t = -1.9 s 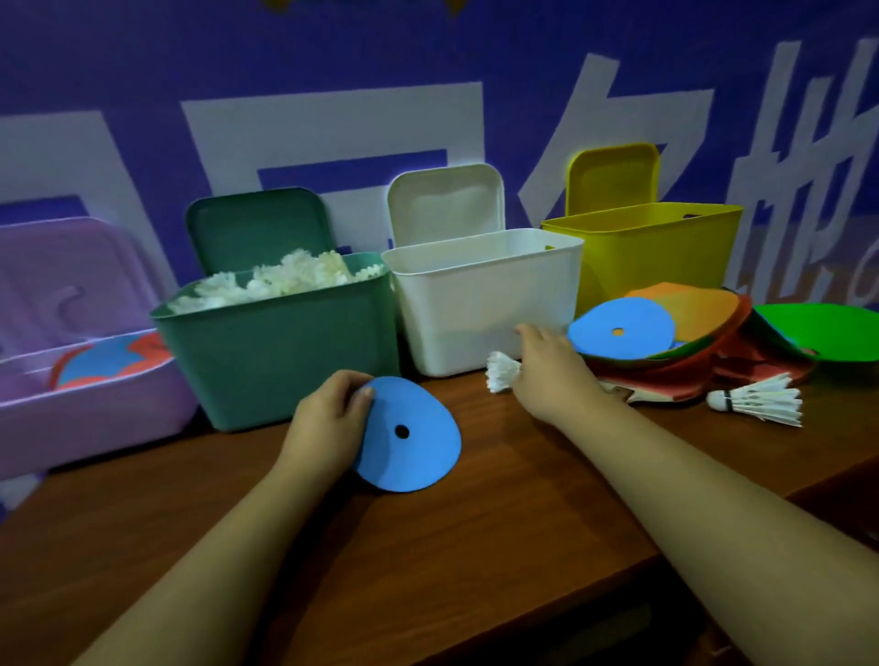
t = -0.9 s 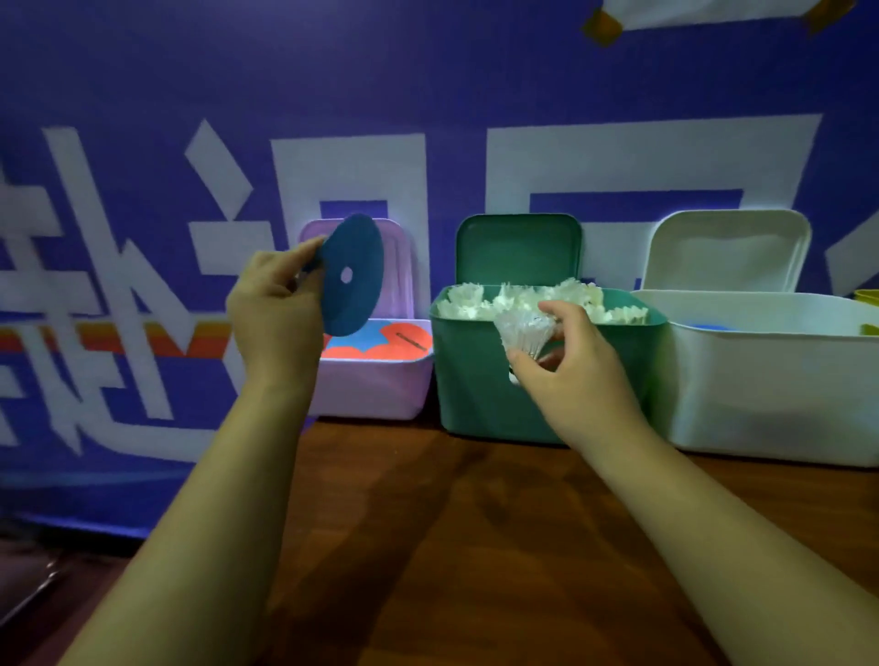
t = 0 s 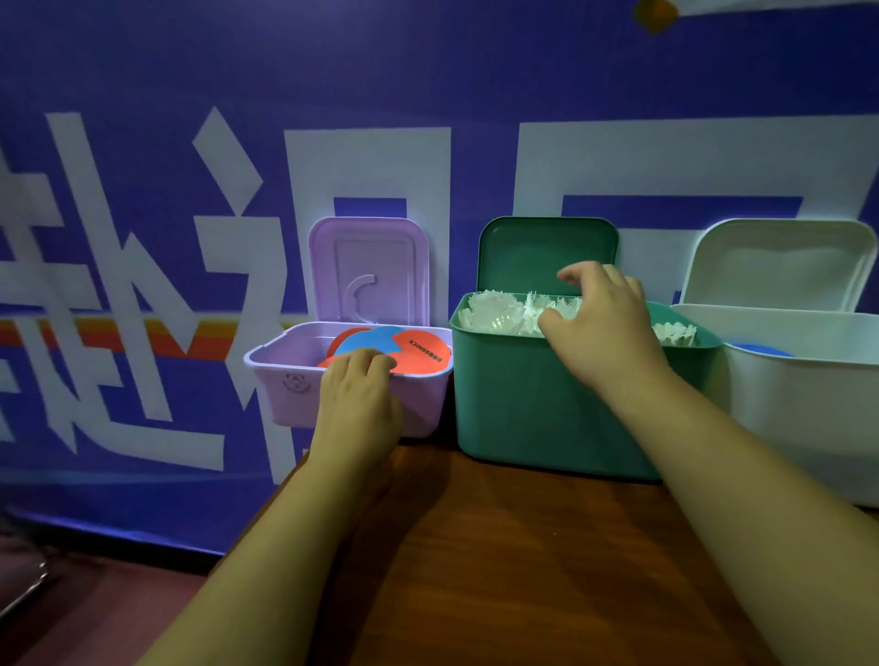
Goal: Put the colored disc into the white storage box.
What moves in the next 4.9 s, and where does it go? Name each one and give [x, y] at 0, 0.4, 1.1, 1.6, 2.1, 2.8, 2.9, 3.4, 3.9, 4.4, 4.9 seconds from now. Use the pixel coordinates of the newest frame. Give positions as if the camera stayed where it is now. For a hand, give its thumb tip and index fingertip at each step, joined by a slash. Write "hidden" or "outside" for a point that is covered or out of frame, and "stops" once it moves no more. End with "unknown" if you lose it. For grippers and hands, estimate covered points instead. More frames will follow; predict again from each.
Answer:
left hand: [384, 393]/[389, 358] [503, 433]/[520, 430] outside outside outside outside outside outside outside outside outside
right hand: [551, 309]/[562, 273] [658, 385]/[645, 362] outside outside outside outside outside outside outside outside outside

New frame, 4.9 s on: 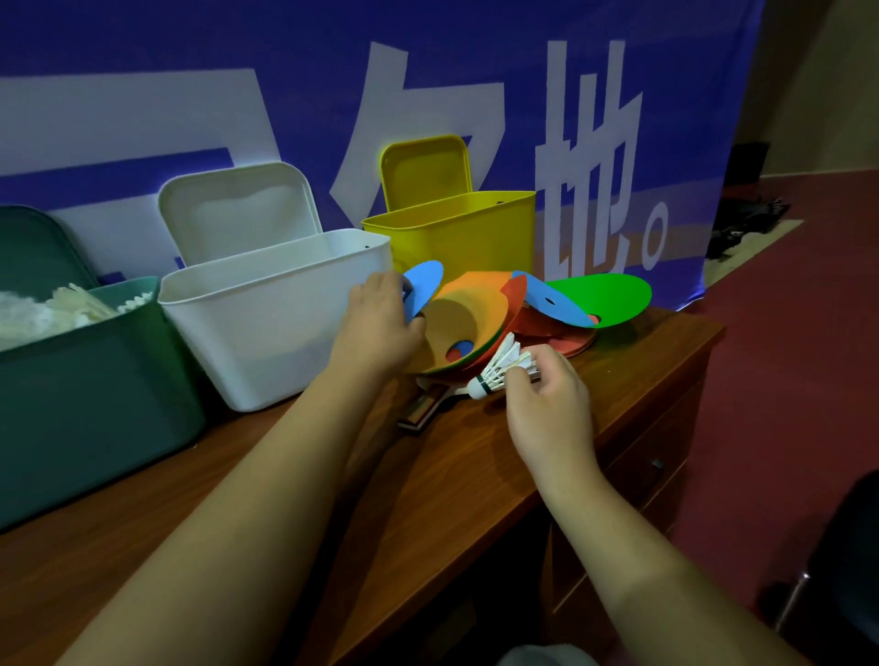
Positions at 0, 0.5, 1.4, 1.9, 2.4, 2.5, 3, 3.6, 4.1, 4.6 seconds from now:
blue flat disc: [419, 288] [251, 367] [45, 440] outside outside outside stops
white shuttlecock with black band: [501, 369] [280, 396] hidden hidden hidden hidden hidden hidden hidden hidden
orange saucer cone: [457, 327] [457, 327] [457, 327] [457, 327] [457, 327] [457, 327] [457, 327] [457, 327] [457, 327] [436, 341]
left hand: [415, 315]/[407, 294] [189, 382]/[205, 368] outside outside outside outside outside [292, 379]/[311, 373] [411, 381]/[424, 372] [405, 363]/[388, 373]
right hand: [516, 370]/[508, 372] [321, 381]/[313, 368] [98, 274]/[88, 263] [6, 417]/outside outside outside [7, 508]/outside [362, 377]/[347, 371] [471, 376]/[463, 356] [458, 373]/[465, 340]

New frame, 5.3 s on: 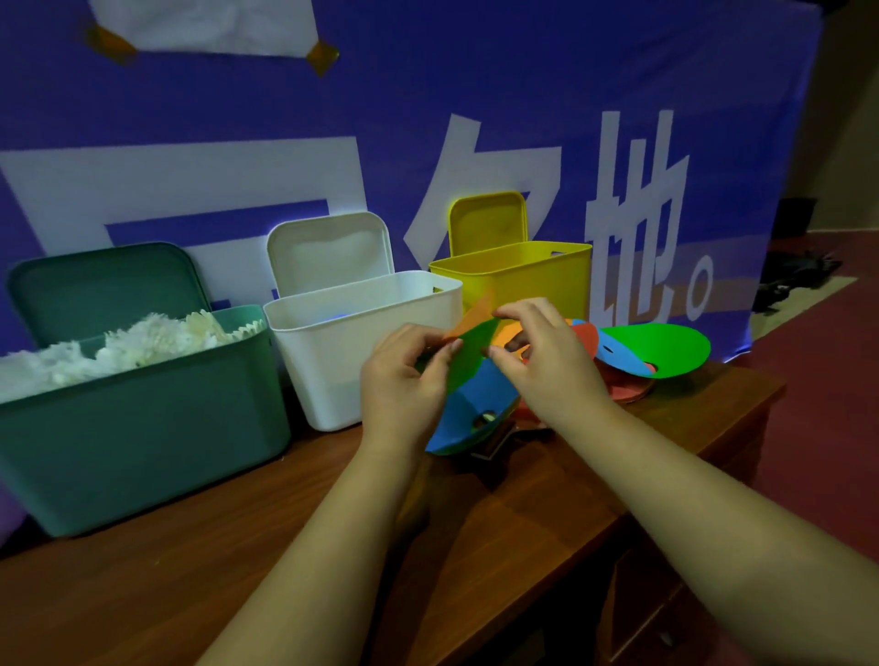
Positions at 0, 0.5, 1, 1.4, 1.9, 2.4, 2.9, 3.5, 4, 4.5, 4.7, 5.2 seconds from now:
orange saucer cone: [470, 320] [304, 209] hidden hidden hidden hidden hidden hidden hidden hidden hidden hidden
green saucer cone: [468, 354] [426, 242] [395, 241] [380, 305] [380, 305] [380, 305] [380, 305] hidden hidden hidden hidden hidden
blue saucer cone: [474, 409] [474, 409] [474, 409] [474, 409] [481, 382] [435, 358] [379, 231] [350, 311] stops
yellow saucer cone: [474, 442] [474, 442] [474, 442] [474, 442] [474, 442] [459, 402] [455, 327] [428, 263] [403, 294] [409, 299] stops
red saucer cone: [585, 339] [585, 339] [585, 339] [585, 339] [585, 339] [585, 339] [585, 339] [585, 339] [585, 339] [585, 339] [549, 371] [555, 380]
left hand: [452, 346]/[454, 348] [297, 263]/[317, 235] [339, 354]/[346, 319] [346, 352]/[352, 317] [489, 413]/[490, 409] [420, 329]/[424, 338] [333, 261]/[354, 245] [342, 344]/[330, 300] [338, 350]/[332, 304] [435, 367]/[445, 350] [511, 397]/[516, 369] [528, 376]/[537, 373]
right hand: [488, 349]/[493, 314] [455, 266]/[470, 266] [420, 270]/[424, 268] [452, 317]/[435, 298] [545, 382]/[523, 366] [493, 421]/[487, 416] [475, 344]/[476, 345] [460, 299]/[458, 299] [410, 303]/[414, 298] [552, 336]/[527, 327] [627, 377]/[583, 342] [613, 365]/[593, 343]

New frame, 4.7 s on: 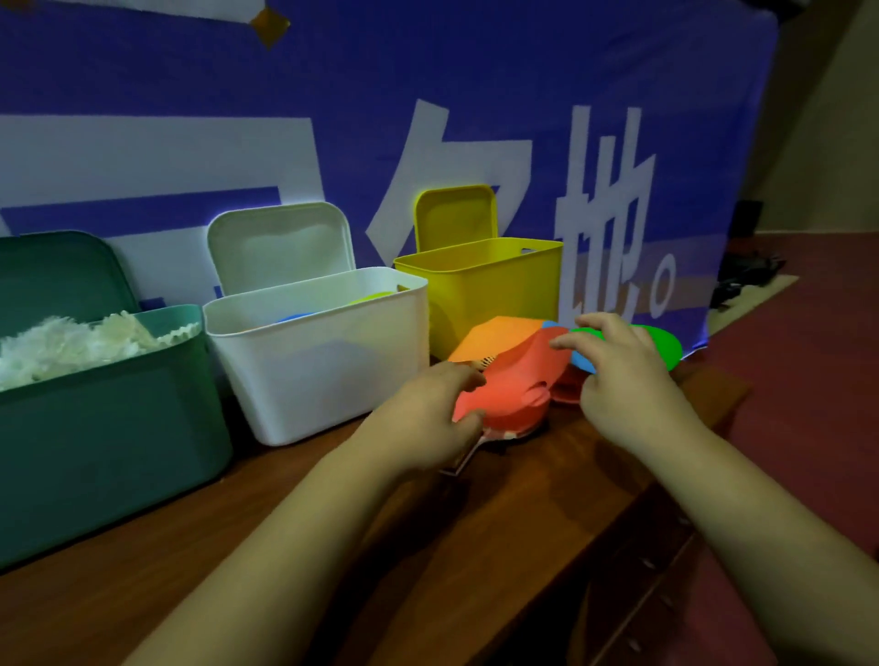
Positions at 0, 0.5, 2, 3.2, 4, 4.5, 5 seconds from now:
red saucer cone: [519, 378] [545, 382] [298, 297] hidden hidden hidden hidden
orange saucer cone: [494, 339] [494, 339] [441, 285] [264, 322] stops
blue flat disc: [577, 356] [577, 356] [577, 356] [577, 356] [577, 356] [584, 373] [566, 354]
green saucer cone: [652, 347] [652, 347] [652, 347] [652, 347] [652, 347] [616, 350] [606, 358]
left hand: [479, 409]/[484, 377] [497, 385]/[507, 381] [275, 325]/[294, 300] [280, 317]/[285, 289] [544, 394]/[544, 378] [552, 397]/[541, 371] [523, 346]/[513, 354]
right hand: [602, 385]/[555, 347] [586, 371]/[566, 348] [444, 294]/[455, 292] [438, 348]/[426, 349] [670, 361]/[659, 335] [657, 409]/[653, 375] [632, 392]/[636, 390]

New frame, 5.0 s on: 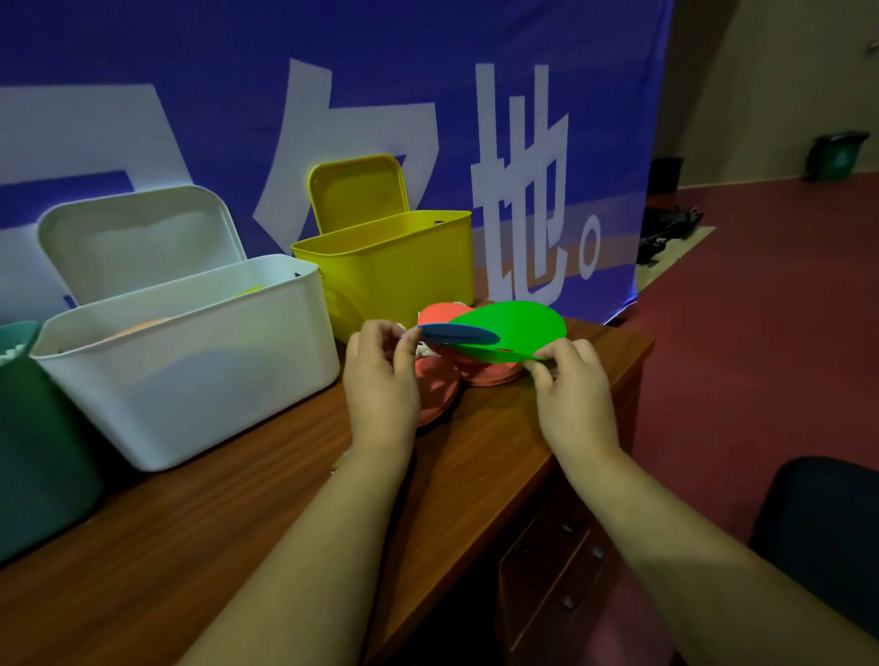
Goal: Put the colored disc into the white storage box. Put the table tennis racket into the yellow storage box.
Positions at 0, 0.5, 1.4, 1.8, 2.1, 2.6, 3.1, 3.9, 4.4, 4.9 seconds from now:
blue flat disc: [455, 334] [308, 288] outside outside outside outside outside outside hidden hidden
green saucer cone: [508, 331] [394, 300] [161, 222] [208, 310] [219, 297] stops
red table tennis racket: [434, 387] [434, 387] [434, 387] [434, 387] [434, 387] [434, 387] [434, 387] [434, 387] [400, 398] [382, 386]
left hand: [414, 329]/[405, 339] [255, 285]/[243, 291] outside outside outside outside outside outside [406, 455]/[362, 437] [345, 416]/[333, 443]
right hand: [533, 364]/[537, 361] [438, 343]/[431, 338] [165, 256]/[162, 245] [201, 308]/[187, 276] [124, 357]/[97, 354] outside outside [95, 471]/[73, 483] [428, 376]/[416, 374] [436, 364]/[436, 365]

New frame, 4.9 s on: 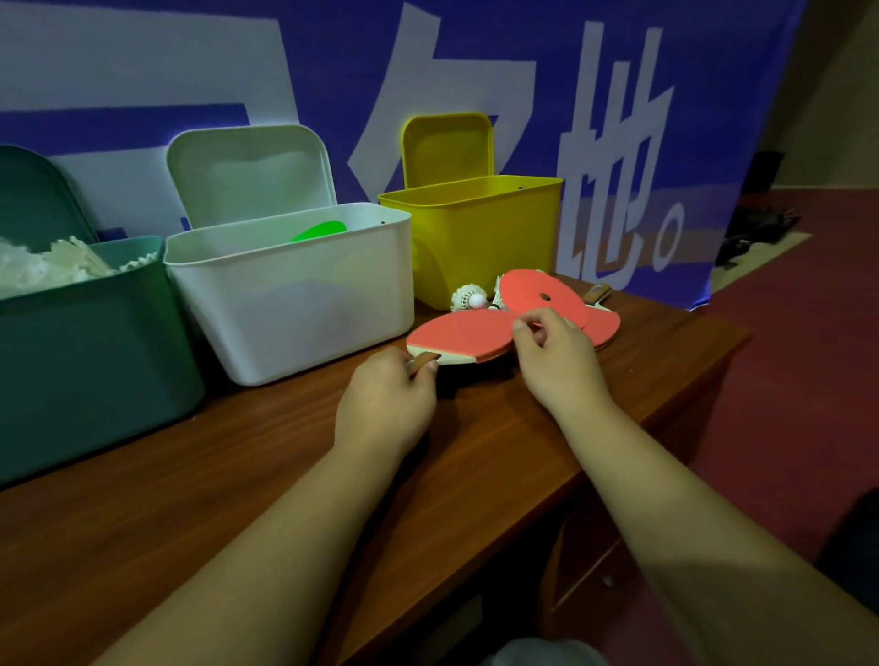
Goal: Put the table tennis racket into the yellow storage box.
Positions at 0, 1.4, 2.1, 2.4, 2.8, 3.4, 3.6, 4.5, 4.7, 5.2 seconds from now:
red table tennis racket: [460, 338] [482, 299] [501, 169] [488, 173] hidden hidden hidden hidden hidden hidden
red table tennis racket: [595, 320] [607, 282] [603, 259] [598, 261] [593, 261] [589, 262] [564, 250] hidden hidden hidden
red flat disc: [544, 298] [544, 298] [544, 298] [544, 298] [544, 298] [515, 333] [510, 331] [491, 302] [487, 299] [491, 307]
left hand: [430, 358]/[415, 382] [439, 347]/[428, 346] [466, 182]/[449, 204] [466, 172]/[442, 189] [455, 189]/[455, 187] [505, 298]/[494, 292] [502, 295]/[487, 279] [459, 262]/[462, 258] [451, 260]/[456, 256] [460, 263]/[463, 260]
right hand: [521, 321]/[518, 324] [628, 269]/[644, 254] [604, 271]/[607, 269] [596, 279]/[608, 276] [589, 278]/[602, 280] [591, 279]/[592, 268] [577, 263]/[575, 246] [539, 212]/[521, 209] [549, 275]/[542, 260] [540, 298]/[552, 291]

